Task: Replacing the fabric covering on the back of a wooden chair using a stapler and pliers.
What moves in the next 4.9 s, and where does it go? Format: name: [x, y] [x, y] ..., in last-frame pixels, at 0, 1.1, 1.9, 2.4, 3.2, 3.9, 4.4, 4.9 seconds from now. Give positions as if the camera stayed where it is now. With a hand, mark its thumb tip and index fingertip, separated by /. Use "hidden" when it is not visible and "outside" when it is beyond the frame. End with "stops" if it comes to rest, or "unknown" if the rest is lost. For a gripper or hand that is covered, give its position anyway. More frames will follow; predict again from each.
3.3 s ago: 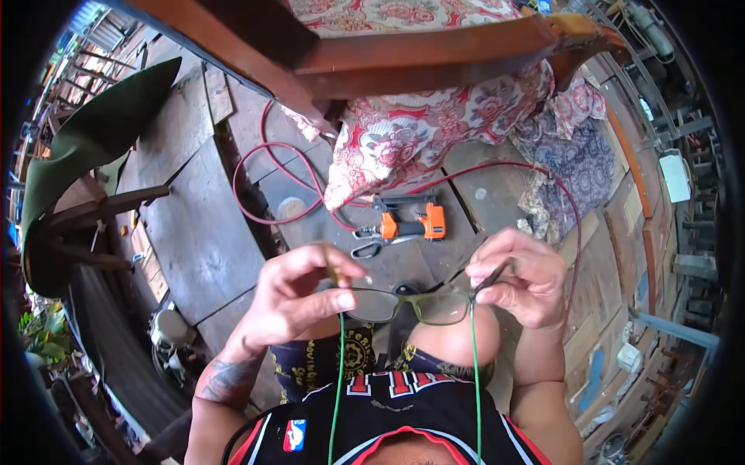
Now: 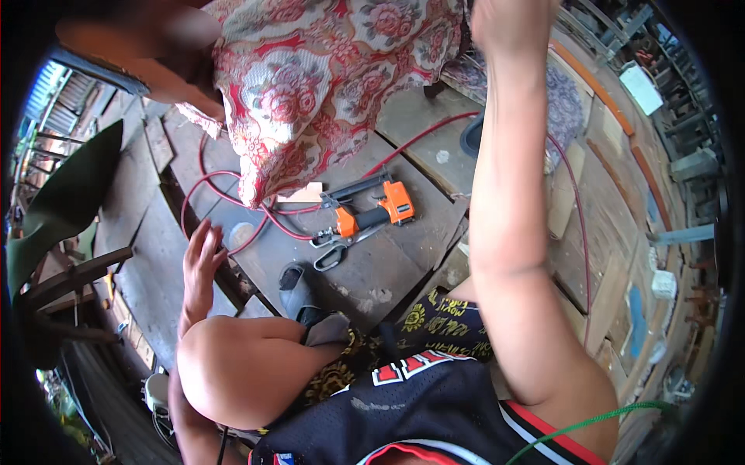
red floral upholstery fabric: [320, 81] [315, 77] [328, 56] [310, 78] [289, 74] [302, 57] [307, 74] [313, 74]
left hand: [208, 240]/[207, 222] [242, 127]/[246, 118] [258, 136]/[257, 128] [264, 136]/[258, 129] [244, 112]/[246, 117] [235, 111]/[238, 116] [226, 112]/[225, 125] [305, 32]/[320, 2]

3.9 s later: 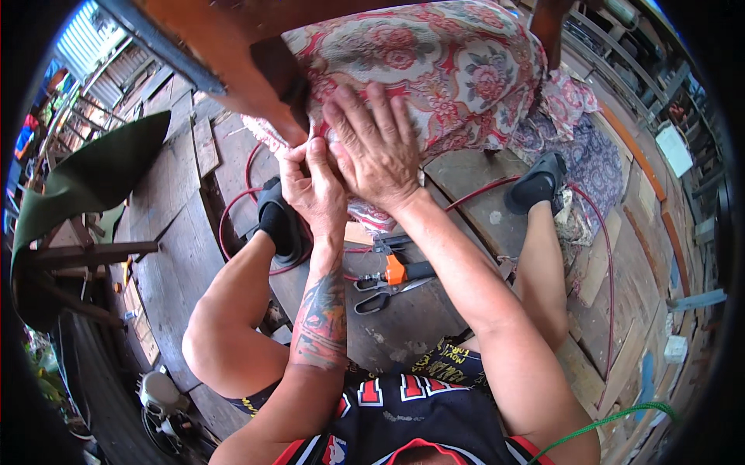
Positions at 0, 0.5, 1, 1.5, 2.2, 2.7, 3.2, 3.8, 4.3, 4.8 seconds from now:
red floral upholstery fabric: [390, 99] [389, 116] [400, 120] [390, 119] [401, 106] [351, 198] [364, 223] [385, 141] [401, 124] [392, 104]
left hand: [314, 141]/[315, 146] [302, 139]/[297, 153] [416, 80]/[434, 50] [402, 132]/[437, 122] [389, 140]/[429, 119] [382, 134]/[412, 102] [446, 156]/[461, 119] [500, 116]/[499, 90] [515, 86]/[515, 53] [490, 113]/[509, 69]
right hand: [337, 147]/[329, 106] [416, 185]/[385, 168] [389, 191]/[375, 187] [386, 188]/[370, 190] [383, 192]/[367, 192] [477, 203]/[448, 193] [450, 208]/[443, 212] [396, 268]/[412, 261] [498, 54]/[485, 17] [519, 292]/[527, 271]

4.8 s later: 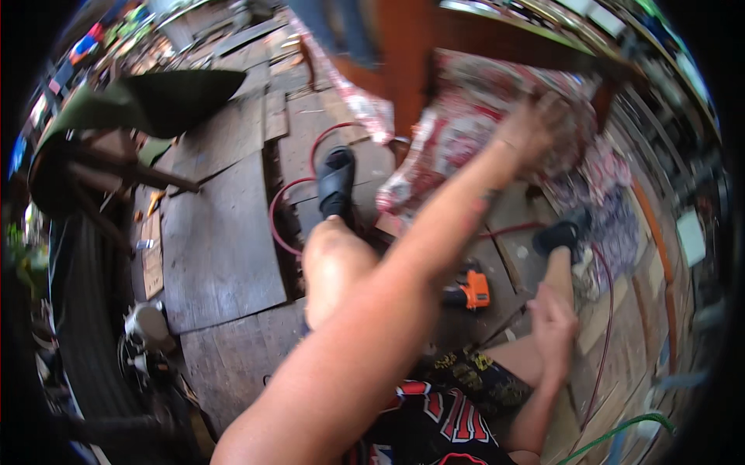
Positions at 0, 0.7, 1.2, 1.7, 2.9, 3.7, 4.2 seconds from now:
red floral upholstery fabric: [477, 128] [493, 112] stops
long screwdriver with yellow-black handle: hidden hidden hidden hidden hidden [569, 245] [455, 249]
green-handled needle-nose pliers: hidden [566, 168] [566, 168] [566, 168] [585, 156] [576, 257] [448, 247]
left hand: [546, 157]/[567, 127] [552, 168]/[574, 161] [566, 208]/[562, 205] [555, 156]/[538, 143] [578, 160]/[580, 156] [563, 246]/[570, 243] [440, 248]/[448, 247]
right hand: [536, 307]/[545, 292] [520, 391]/[540, 389] [546, 370]/[561, 365] [535, 234]/[542, 233] [509, 402]/[526, 400] [519, 398]/[538, 394] [589, 379]/[596, 373]

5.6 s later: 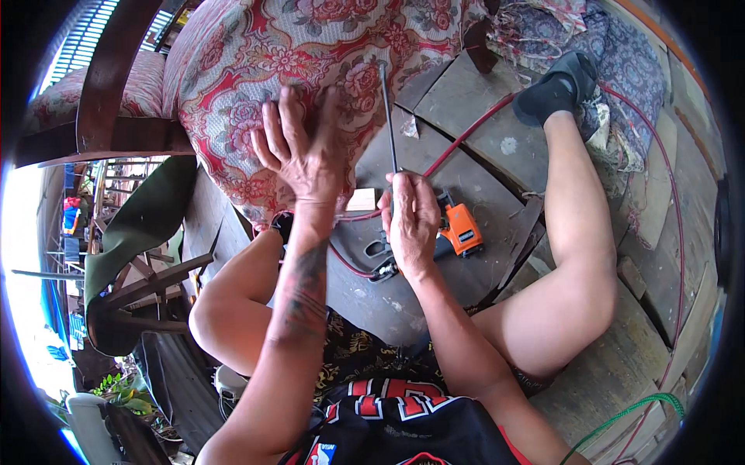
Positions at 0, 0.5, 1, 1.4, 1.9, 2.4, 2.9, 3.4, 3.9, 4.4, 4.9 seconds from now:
red floral upholstery fabric: [309, 87] [291, 87] [307, 78] [319, 77] [329, 67] [319, 98] stops
long screwdriver with yellow-black handle: [393, 157] [368, 170] [368, 170] [388, 156] [402, 151] [397, 144] [397, 142] [390, 145] [387, 148] [369, 161] [353, 171]
left hand: [326, 122]/[322, 95] [300, 136]/[312, 111] [314, 86]/[323, 41] [315, 105]/[350, 64] [325, 72]/[362, 38] [330, 67]/[366, 40] [328, 66]/[364, 41] [332, 69]/[362, 39] [323, 65]/[365, 39] [325, 71]/[367, 48] [316, 82]/[355, 57]
right hand: [399, 179]/[388, 187] [375, 191]/[374, 180] [376, 192]/[374, 182] [392, 177]/[382, 171] [406, 173]/[397, 169] [405, 162]/[396, 157] [405, 163]/[402, 147] [393, 170]/[395, 144] [387, 176]/[390, 148] [376, 193]/[380, 163] [363, 206]/[365, 171]

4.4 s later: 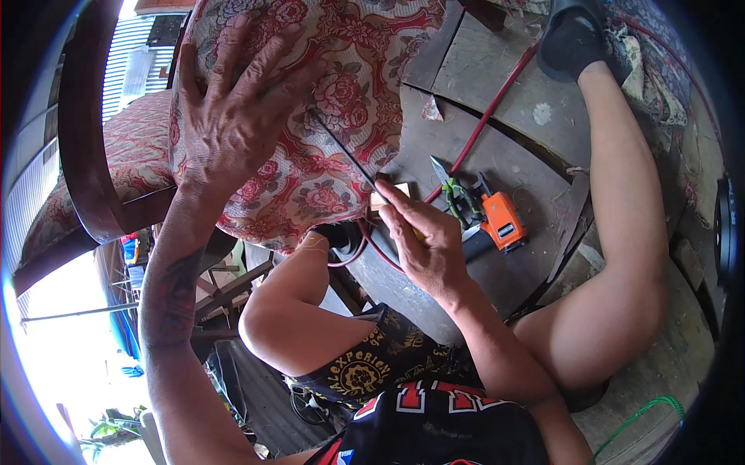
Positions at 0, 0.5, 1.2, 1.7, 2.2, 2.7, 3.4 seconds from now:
long screwdriver with yellow-black handle: [369, 179] [357, 192] [350, 196] [350, 199] [351, 194] stops
left hand: [291, 98]/[323, 59] [286, 113]/[314, 73] [285, 111]/[313, 73] [286, 111]/[270, 31] [284, 107]/[272, 27] [260, 97]/[257, 32] [277, 105]/[273, 38]
right hand: [384, 212]/[382, 179] [376, 225]/[369, 190] [359, 242]/[359, 202] [359, 241]/[359, 199] [363, 238]/[361, 193] stops

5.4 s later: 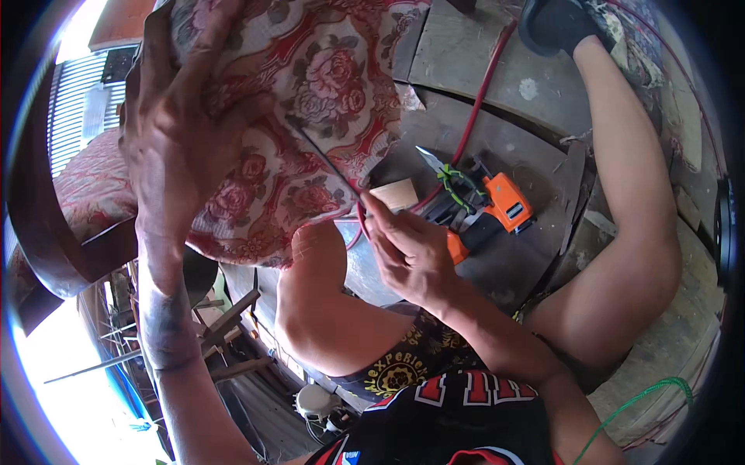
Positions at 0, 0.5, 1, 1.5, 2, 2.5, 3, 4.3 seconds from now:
long screwdriver with yellow-black handle: [352, 189] [352, 196] [354, 192] [453, 179] [524, 173] [523, 181] stops
green-handled needle-nose pliers: [449, 179] [449, 179] [449, 179] [449, 179] [449, 179] [447, 174] [369, 167] [356, 154]
left hand: [268, 97]/outside [258, 93]/outside [253, 98]/[253, 1] [237, 101]/[242, 8] [246, 108]/[223, 56] [268, 103]/outside [260, 111]/outside [257, 114]/outside
right hand: [371, 235]/[366, 194] [371, 227]/[357, 202] [368, 212]/[344, 194] [438, 168]/[434, 191] [524, 183]/[527, 178] [452, 178]/[460, 171] [374, 185]/[373, 181] [364, 172]/[374, 161]

